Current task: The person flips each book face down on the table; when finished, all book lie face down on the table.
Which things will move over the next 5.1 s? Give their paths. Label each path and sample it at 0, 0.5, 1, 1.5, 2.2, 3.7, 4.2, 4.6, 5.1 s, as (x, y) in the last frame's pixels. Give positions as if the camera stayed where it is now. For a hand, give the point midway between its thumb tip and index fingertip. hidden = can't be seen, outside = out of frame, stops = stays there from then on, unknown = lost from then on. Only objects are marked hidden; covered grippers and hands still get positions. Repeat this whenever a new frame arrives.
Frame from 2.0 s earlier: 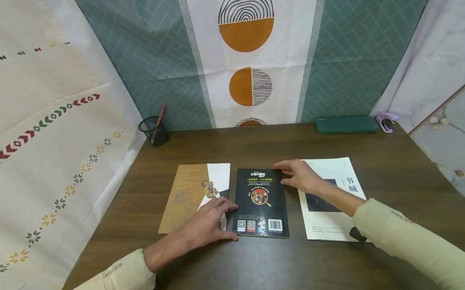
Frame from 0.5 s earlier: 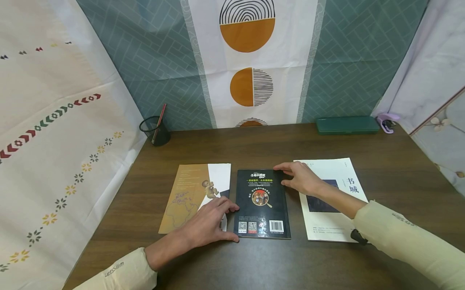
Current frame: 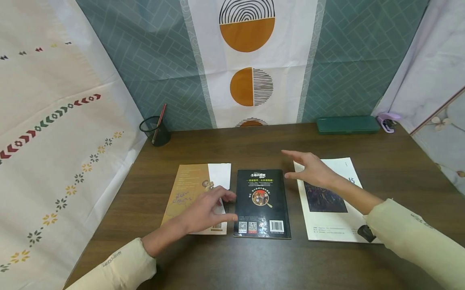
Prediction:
white and pale green magazine: (334, 197) (334, 197) (334, 197) (334, 197) (334, 198) (336, 193) (336, 184) (341, 176) (334, 163)
left hand: (235, 209) (249, 182) (284, 185) (310, 212) (315, 222) (319, 206) (310, 186) (305, 173) (300, 157)
right hand: (282, 163) (306, 157) (331, 159) (341, 163) (340, 164) (342, 170) (343, 172) (343, 173) (344, 168)

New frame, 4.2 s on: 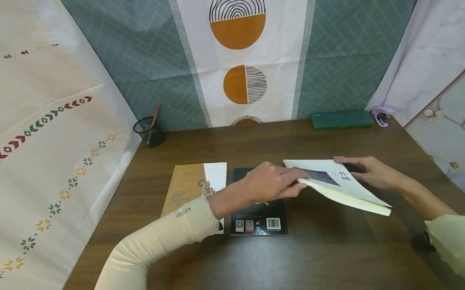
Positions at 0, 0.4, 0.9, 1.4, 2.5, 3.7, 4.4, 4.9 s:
white and pale green magazine: (331, 180) (335, 172) (328, 159) (321, 153) (310, 143) (307, 165) (307, 180) (309, 184)
left hand: (304, 183) (299, 170) (293, 155) (282, 142) (264, 139) (262, 189) (273, 213) (281, 218)
right hand: (338, 167) (338, 168) (339, 163) (336, 164) (350, 151) (345, 136) (330, 138) (323, 139)

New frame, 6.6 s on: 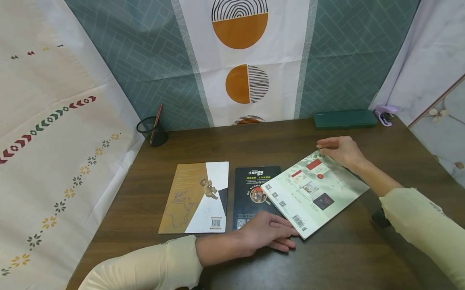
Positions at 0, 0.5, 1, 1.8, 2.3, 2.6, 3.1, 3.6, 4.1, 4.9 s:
white and pale green magazine: (315, 193) (315, 193) (315, 193) (315, 193) (314, 194) (314, 194) (315, 195) (316, 195) (320, 195) (328, 194)
left hand: (294, 232) (280, 216) (267, 182) (272, 188) (274, 190) (276, 196) (278, 199) (281, 200) (287, 204) (298, 213)
right hand: (318, 146) (321, 158) (337, 174) (342, 184) (344, 184) (345, 182) (346, 179) (347, 177) (351, 174) (352, 167)

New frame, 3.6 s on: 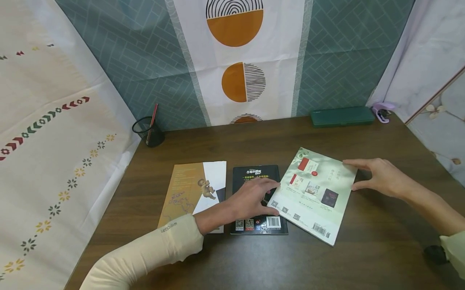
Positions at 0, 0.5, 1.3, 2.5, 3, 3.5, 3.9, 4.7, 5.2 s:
white and pale green magazine: (314, 194) (318, 193) (326, 193) stops
left hand: (278, 200) (285, 203) (296, 212) (299, 217) (300, 215) (257, 181) (218, 177) (199, 193) (202, 195)
right hand: (345, 175) (348, 172) (349, 165) (338, 160) (338, 159) (321, 162) (315, 173) (312, 187) (311, 191)

